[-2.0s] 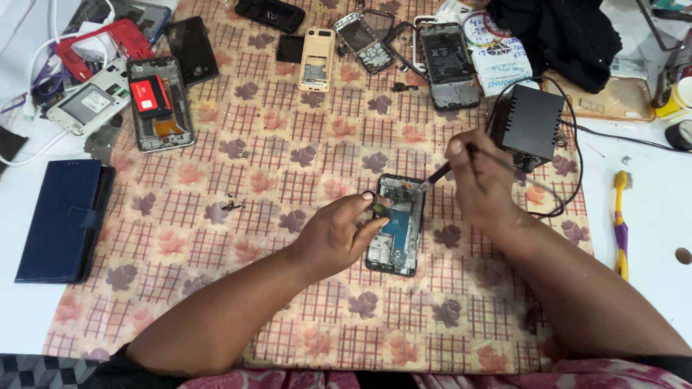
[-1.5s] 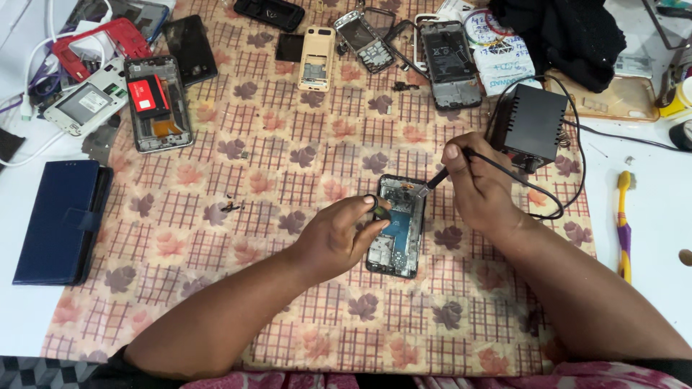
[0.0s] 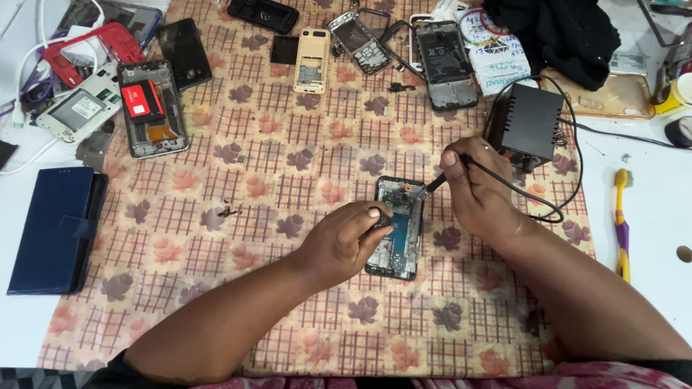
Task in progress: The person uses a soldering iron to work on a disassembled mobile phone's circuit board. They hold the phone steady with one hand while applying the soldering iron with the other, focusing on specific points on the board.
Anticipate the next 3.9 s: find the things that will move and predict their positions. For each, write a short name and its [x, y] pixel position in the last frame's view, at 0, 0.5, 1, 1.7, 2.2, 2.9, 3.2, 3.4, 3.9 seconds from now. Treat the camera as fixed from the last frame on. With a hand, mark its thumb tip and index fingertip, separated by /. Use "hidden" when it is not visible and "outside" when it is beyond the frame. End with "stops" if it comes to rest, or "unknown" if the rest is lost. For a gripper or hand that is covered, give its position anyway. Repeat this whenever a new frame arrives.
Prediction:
black corded soldering iron: [441, 179] [432, 191] [441, 180] [436, 189] [434, 190] [432, 192] [436, 190] [437, 189] [430, 200]
right hand: [449, 153]/[448, 156] [431, 174]/[437, 176] [447, 154]/[447, 159] [438, 166]/[440, 168] [435, 169]/[439, 172] [430, 175]/[435, 174] [438, 167]/[441, 168] [439, 166]/[441, 166] [419, 193]/[427, 195]

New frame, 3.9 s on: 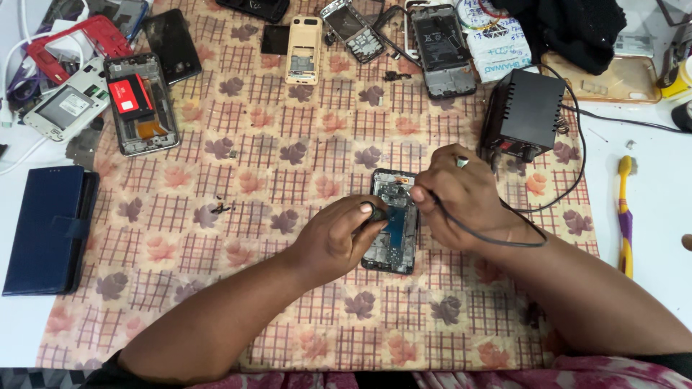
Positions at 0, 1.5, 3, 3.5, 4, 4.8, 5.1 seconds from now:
black corded soldering iron: [426, 194] [425, 193] [423, 189] [423, 197] [425, 185] [434, 166] [432, 171]
right hand: [415, 187]/[422, 189] [411, 185]/[420, 186] [418, 181]/[423, 180] [408, 188]/[419, 191] [421, 173]/[427, 173] [443, 135]/[442, 139] [439, 144]/[440, 144]

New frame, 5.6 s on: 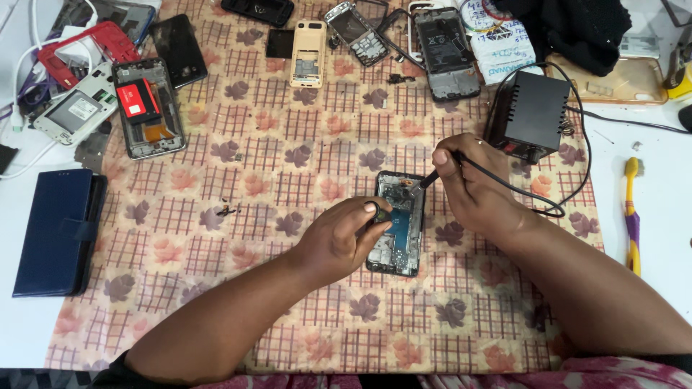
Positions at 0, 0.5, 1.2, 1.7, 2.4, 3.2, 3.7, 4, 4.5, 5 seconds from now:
black corded soldering iron: [434, 176] [435, 181] [436, 174] [429, 180] [420, 194] [421, 192] [434, 171] [429, 177] [422, 187] [417, 195]
right hand: [438, 153]/[442, 152] [424, 176]/[430, 171] [445, 150]/[444, 154] [434, 160]/[435, 162] [417, 186]/[423, 186] [422, 182]/[429, 183] [451, 145]/[443, 151] [439, 157]/[438, 158] [427, 171]/[432, 175] [417, 187]/[422, 185]

